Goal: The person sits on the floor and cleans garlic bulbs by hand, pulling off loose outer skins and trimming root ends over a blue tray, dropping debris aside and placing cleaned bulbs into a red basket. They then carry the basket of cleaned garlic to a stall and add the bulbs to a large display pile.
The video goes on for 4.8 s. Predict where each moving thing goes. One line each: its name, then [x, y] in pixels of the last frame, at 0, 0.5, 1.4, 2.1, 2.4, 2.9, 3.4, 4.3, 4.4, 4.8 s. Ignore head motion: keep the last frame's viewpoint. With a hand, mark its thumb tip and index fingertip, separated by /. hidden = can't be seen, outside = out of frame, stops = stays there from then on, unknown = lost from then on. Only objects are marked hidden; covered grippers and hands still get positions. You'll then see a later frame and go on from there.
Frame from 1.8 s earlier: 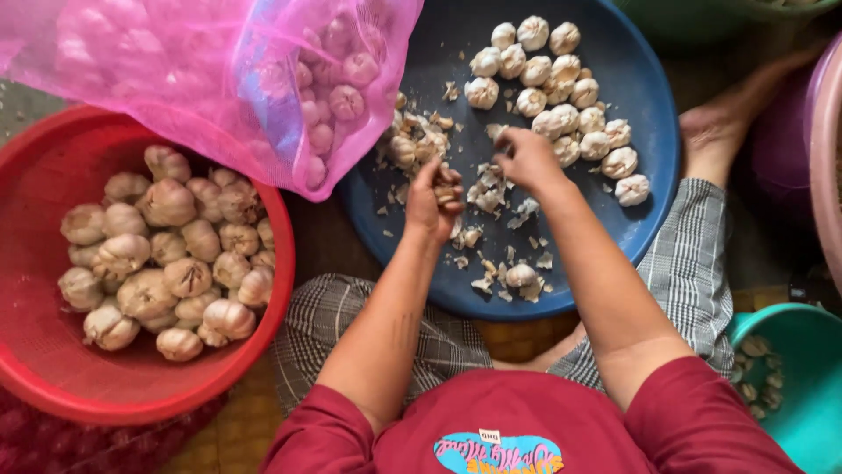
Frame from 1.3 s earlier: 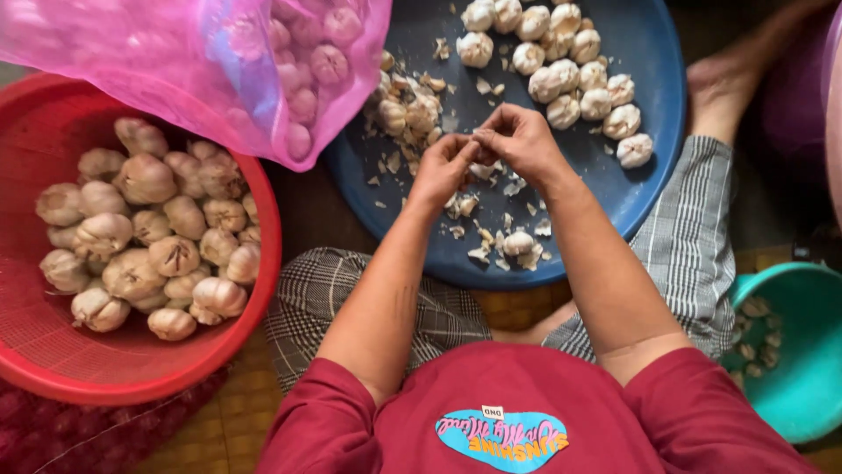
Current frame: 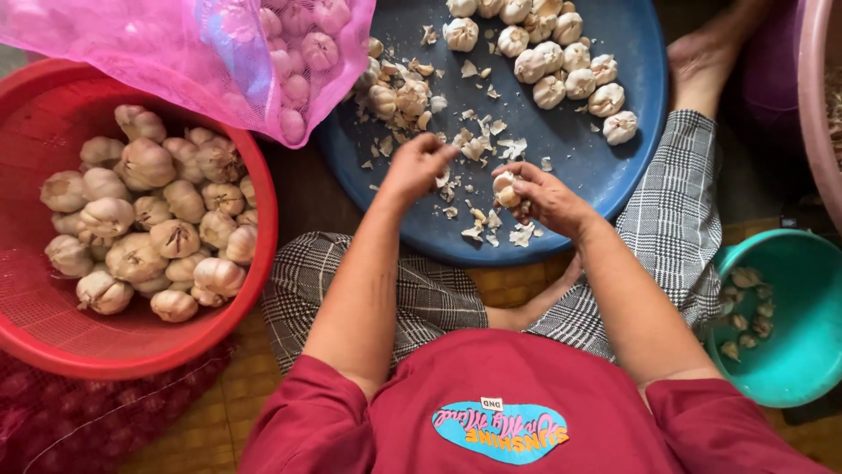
small loose garlic bulb: [507, 191] [472, 163] [486, 155] [443, 145] [487, 165] [567, 200] hidden hidden hidden hidden
left hand: [456, 150]/[449, 154] [470, 154]/[477, 151] [409, 165]/[409, 164] [456, 151]/[449, 133] [484, 152]/[470, 138] [434, 130]/[438, 130] [441, 154]/[435, 136] [423, 123]/[436, 124] [416, 125]/[438, 131] [421, 133]/[430, 137]
right hand: [515, 180]/[498, 174] [487, 140]/[488, 147] [490, 158]/[482, 156] [445, 119]/[430, 129] [453, 120]/[430, 119] [581, 171]/[559, 164] [741, 252]/[777, 241] [458, 111]/[456, 104] [442, 112]/[435, 87] [449, 84]/[444, 73]

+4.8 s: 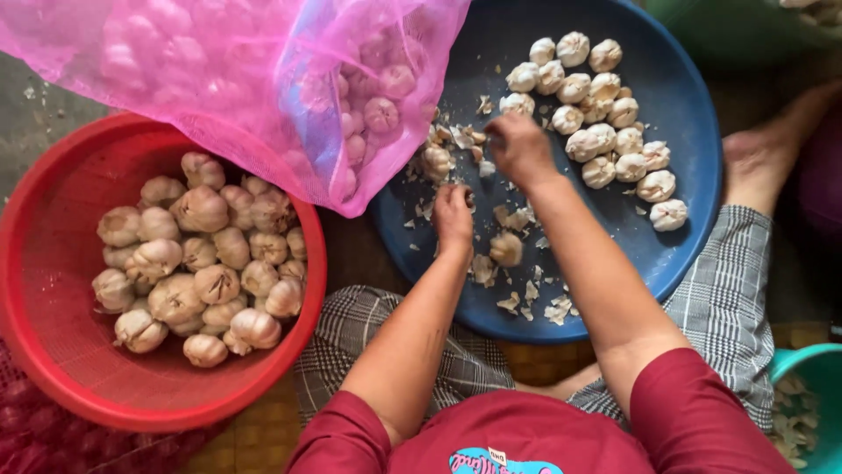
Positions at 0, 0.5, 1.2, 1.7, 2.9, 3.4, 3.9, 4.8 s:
left hand: [460, 186]/[467, 189] [471, 195]/[475, 196] [450, 187]/[475, 192] [432, 189]/[462, 191] [518, 216]/[519, 226] [468, 180]/[473, 188] [453, 200]/[439, 197] [497, 192]/[483, 200]
right hand: [494, 144]/[490, 134] [485, 132]/[484, 124] [478, 164]/[477, 152] [468, 169]/[462, 155] [469, 152]/[457, 132] [471, 149]/[468, 144] [500, 175]/[495, 165] [519, 199]/[489, 217]

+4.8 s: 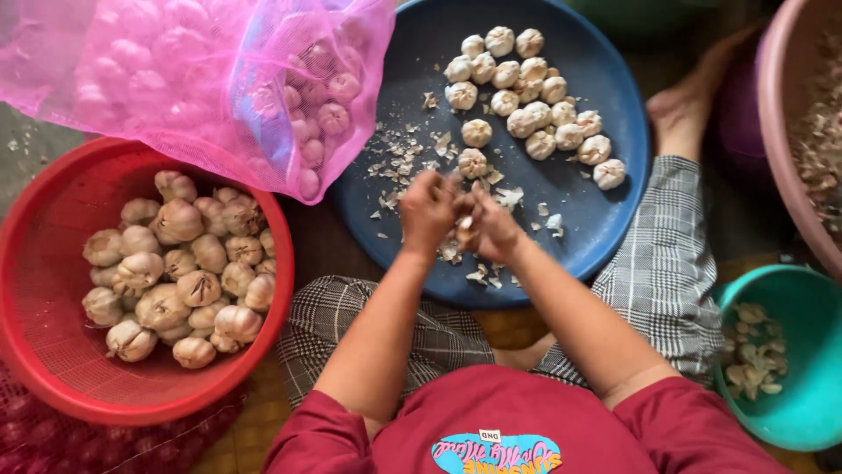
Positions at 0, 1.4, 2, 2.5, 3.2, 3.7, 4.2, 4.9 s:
white garlic bulb: [609, 174] [609, 174] [587, 148] [509, 239] outside hidden hidden hidden
papery garlic bulb: hidden hidden hidden hidden hidden [464, 210] [485, 201] [519, 211]
left hand: [454, 180]/[443, 189] [472, 232]/[493, 209] [483, 188]/[487, 179] [490, 185]/[502, 173] [405, 198]/[409, 176] [450, 186]/[451, 184] [475, 205]/[479, 189] [508, 211]/[517, 192]
right hand: [476, 184]/[451, 204] [569, 209]/[577, 174] [580, 149]/[592, 128] [510, 202]/[498, 194] outside [461, 239]/[459, 195] [501, 211]/[494, 190] [517, 197]/[518, 199]

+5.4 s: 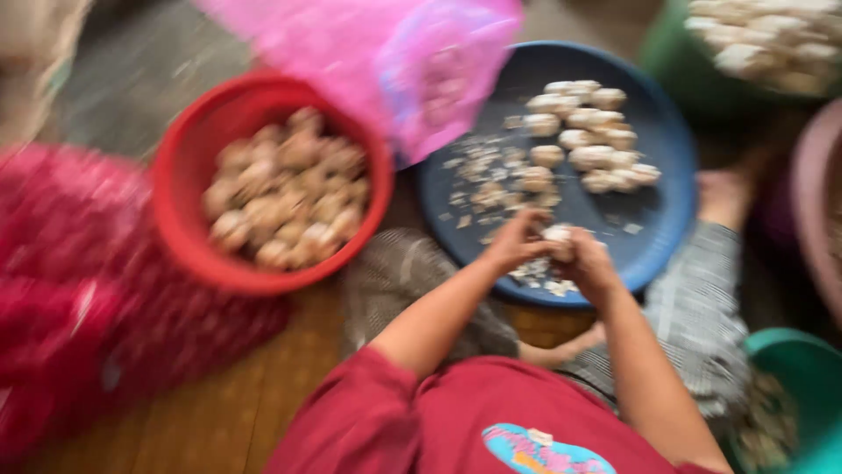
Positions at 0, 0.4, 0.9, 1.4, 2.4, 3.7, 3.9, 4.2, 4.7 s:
papery garlic bulb: [559, 241] [776, 46] hidden hidden hidden hidden hidden hidden hidden
left hand: [555, 244]/[549, 217] [523, 227]/[520, 223] [542, 237]/[543, 232] [595, 221]/[594, 216] [570, 192]/[559, 180] [504, 261]/[510, 245] [503, 253]/[504, 245] [482, 237]/[481, 208] [474, 211]/[460, 181]
right hand: [576, 230]/[556, 233] [786, 54]/[765, 58] [579, 295]/[581, 274] [688, 329]/[689, 283] [580, 213]/[579, 204] [616, 257]/[608, 256] [726, 351]/[728, 335] [590, 262]/[593, 230] [573, 305]/[560, 242]

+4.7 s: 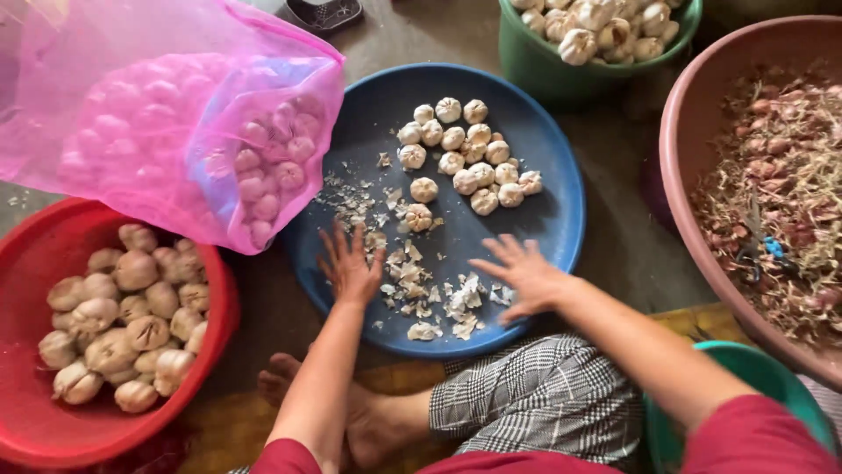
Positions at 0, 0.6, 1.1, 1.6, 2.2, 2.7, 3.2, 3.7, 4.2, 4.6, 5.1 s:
large pink basin of shallot scraps: [770, 184] [770, 184] [770, 184] [770, 184] [770, 184] [770, 184] [833, 162] [714, 115] [642, 29] [609, 45] [609, 45]
handful of garlic skins: [421, 287] [398, 283] [396, 279] [391, 287] [372, 279] [375, 253] [375, 253] [375, 253] [375, 253] [375, 253] [365, 250]
left hand: [383, 251]/[361, 225] [367, 245]/[345, 223] [307, 210]/[303, 198] [325, 200]/[324, 203] [331, 249]/[339, 252] [390, 241]/[398, 261] [392, 244]/[401, 266] [415, 252]/[421, 267] [477, 241]/[480, 252] [409, 250]/[411, 242] [366, 257]/[362, 244]
right hand: [504, 325]/[475, 261] [385, 246]/[384, 201] [349, 233]/[340, 196] [357, 265]/[335, 231] [390, 310]/[364, 262] [780, 308]/[715, 278] [785, 256]/[764, 239] [695, 211]/[667, 191] [681, 129]/[640, 116] [608, 178]/[591, 163] [385, 284]/[367, 241]

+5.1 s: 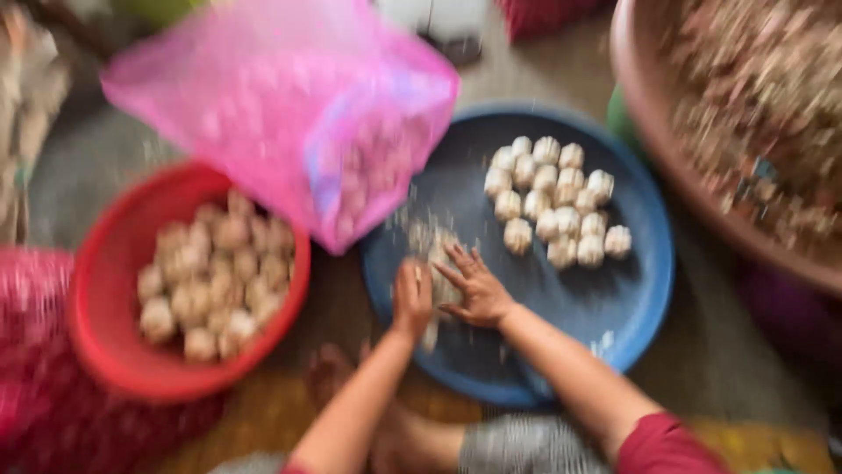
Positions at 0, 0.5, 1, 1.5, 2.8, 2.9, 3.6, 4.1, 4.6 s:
handful of garlic skins: [432, 270] [431, 301] [428, 259] outside hidden hidden hidden outside outside
left hand: [429, 276]/[428, 263] [410, 256]/[418, 254] [411, 259]/[413, 255] [436, 277]/[438, 285] [443, 285]/[444, 286] [440, 286]/[442, 288] [427, 266]/[435, 275] [464, 279]/[467, 283] [603, 393]/[606, 364]
right hand: [440, 308]/[434, 262] [446, 347]/[418, 300] [423, 262]/[432, 256] [838, 315]/outside [425, 299]/[413, 263] [412, 264]/[410, 226] [461, 324]/[450, 316] [808, 313]/[797, 310] [616, 354]/[583, 350]

